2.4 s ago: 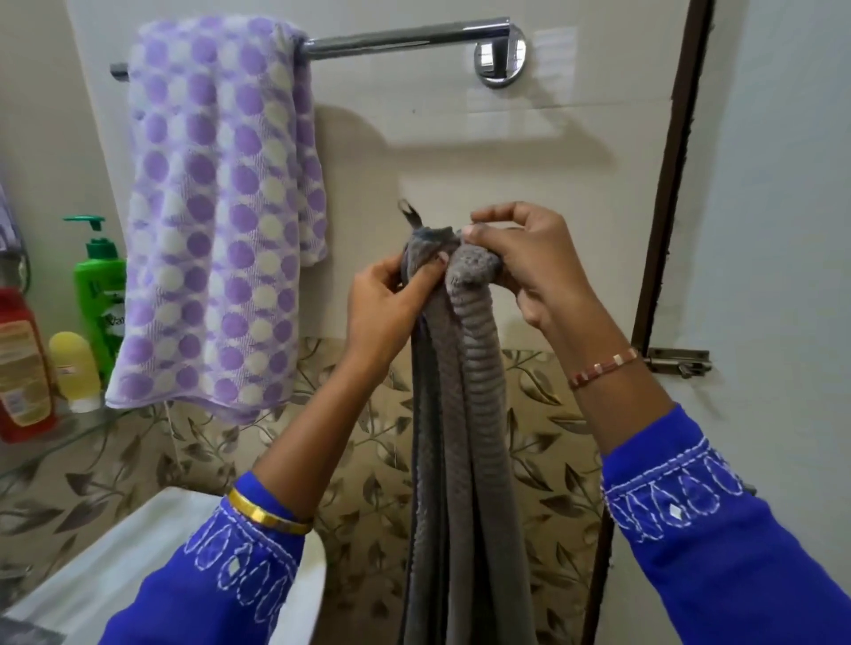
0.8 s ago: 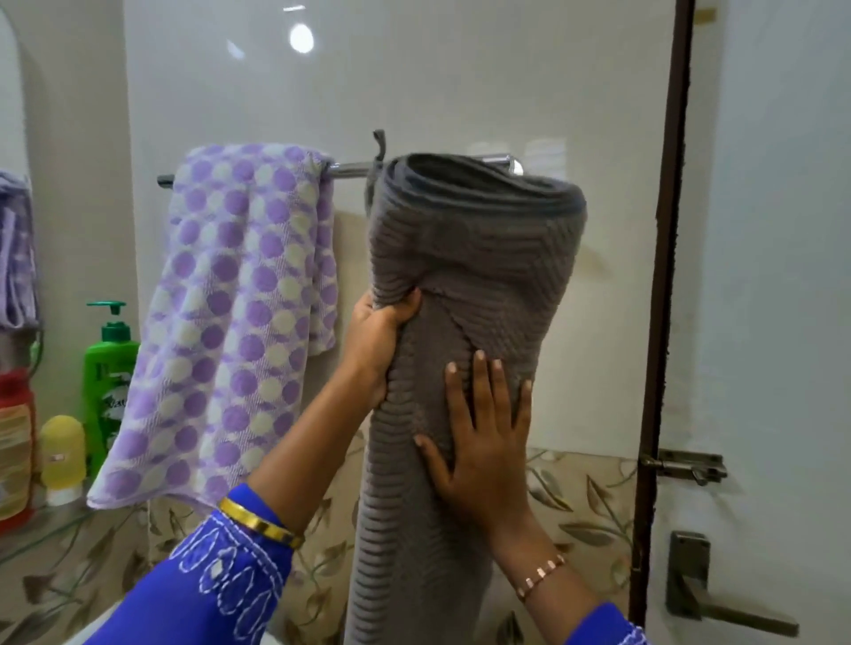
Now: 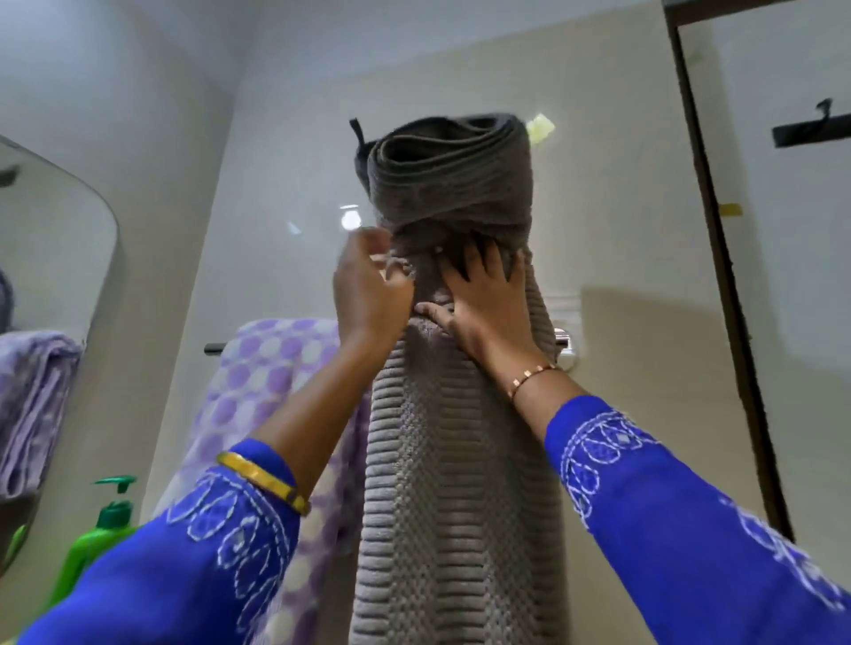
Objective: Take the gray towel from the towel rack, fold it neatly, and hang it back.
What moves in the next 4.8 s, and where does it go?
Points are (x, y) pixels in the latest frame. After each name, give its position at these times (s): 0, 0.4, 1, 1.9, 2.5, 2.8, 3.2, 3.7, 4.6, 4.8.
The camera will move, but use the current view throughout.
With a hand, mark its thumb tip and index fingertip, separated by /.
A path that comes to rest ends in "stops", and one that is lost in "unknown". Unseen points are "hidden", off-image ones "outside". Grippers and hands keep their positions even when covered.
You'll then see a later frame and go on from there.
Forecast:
gray ribbed towel: (459, 392) (450, 417) (451, 429) (461, 449) (454, 454) (453, 453) (450, 470) (451, 490) (454, 500) (461, 500)
left hand: (387, 261)/(383, 231) (412, 303)/(418, 299) (429, 297)/(426, 289) (443, 313)/(435, 315) (441, 308)/(445, 326) (435, 309)/(434, 316) (459, 307)/(456, 306) (478, 342)/(461, 306) (481, 340)/(459, 308) (482, 356)/(455, 308)
right hand: (422, 302)/(440, 252) (447, 289)/(455, 286) (451, 303)/(460, 316) (458, 307)/(465, 322) (457, 305)/(463, 318) (471, 285)/(489, 309) (495, 298)/(496, 316) (525, 406)/(518, 380) (521, 474)/(514, 482) (531, 428)/(528, 449)

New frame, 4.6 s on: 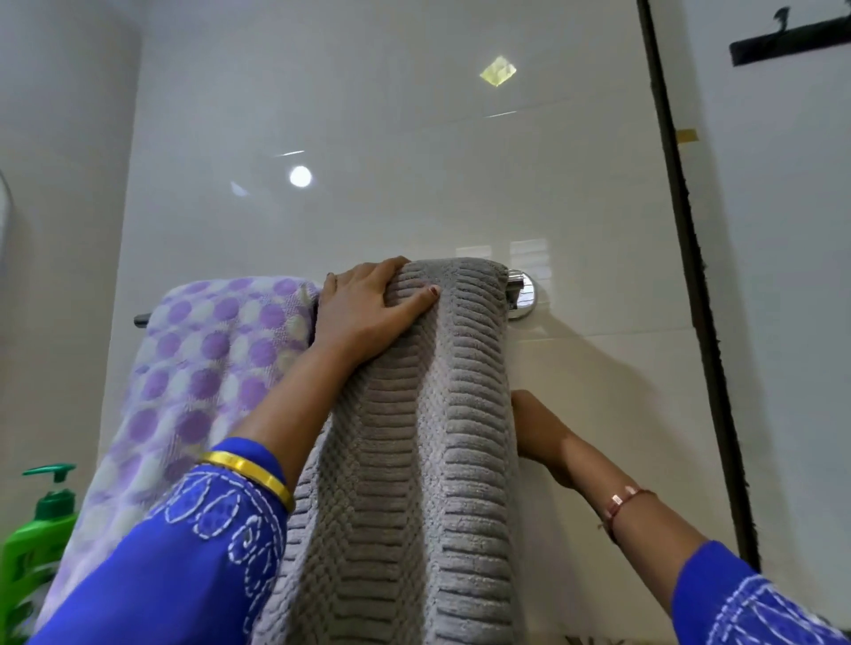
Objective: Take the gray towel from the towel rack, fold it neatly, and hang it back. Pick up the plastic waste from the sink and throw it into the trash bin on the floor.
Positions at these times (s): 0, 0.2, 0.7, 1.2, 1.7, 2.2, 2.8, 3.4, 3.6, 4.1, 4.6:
gray ribbed towel: (412, 452) (421, 451) (418, 461) (415, 496) (442, 493) (432, 519) hidden hidden hidden hidden hidden
left hand: (431, 285)/(409, 254) (434, 302)/(405, 255) (414, 366)/(388, 306) (409, 501)/(389, 439) (376, 621)/(370, 547) outside unknown
right hand: (482, 420)/(476, 429) (491, 374)/(489, 395) (423, 348)/(424, 294) (435, 495)/(422, 441) (443, 620)/(408, 570) outside unknown

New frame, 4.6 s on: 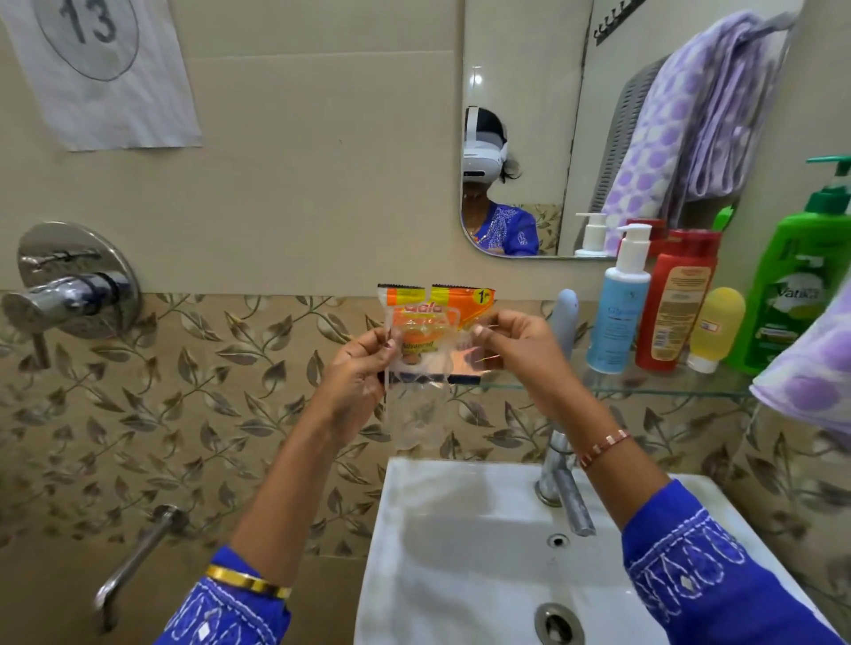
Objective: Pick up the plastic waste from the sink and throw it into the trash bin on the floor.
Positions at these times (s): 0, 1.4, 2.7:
clear plastic blister pack: (419, 376) (433, 453) outside
orange and clear plastic wrapper: (437, 330) (439, 400) outside
flat orange and white carton: (464, 363) (504, 408) outside
left hand: (395, 342)/(411, 333) (393, 428)/(409, 403) outside
right hand: (475, 327)/(466, 330) (503, 390)/(494, 390) outside

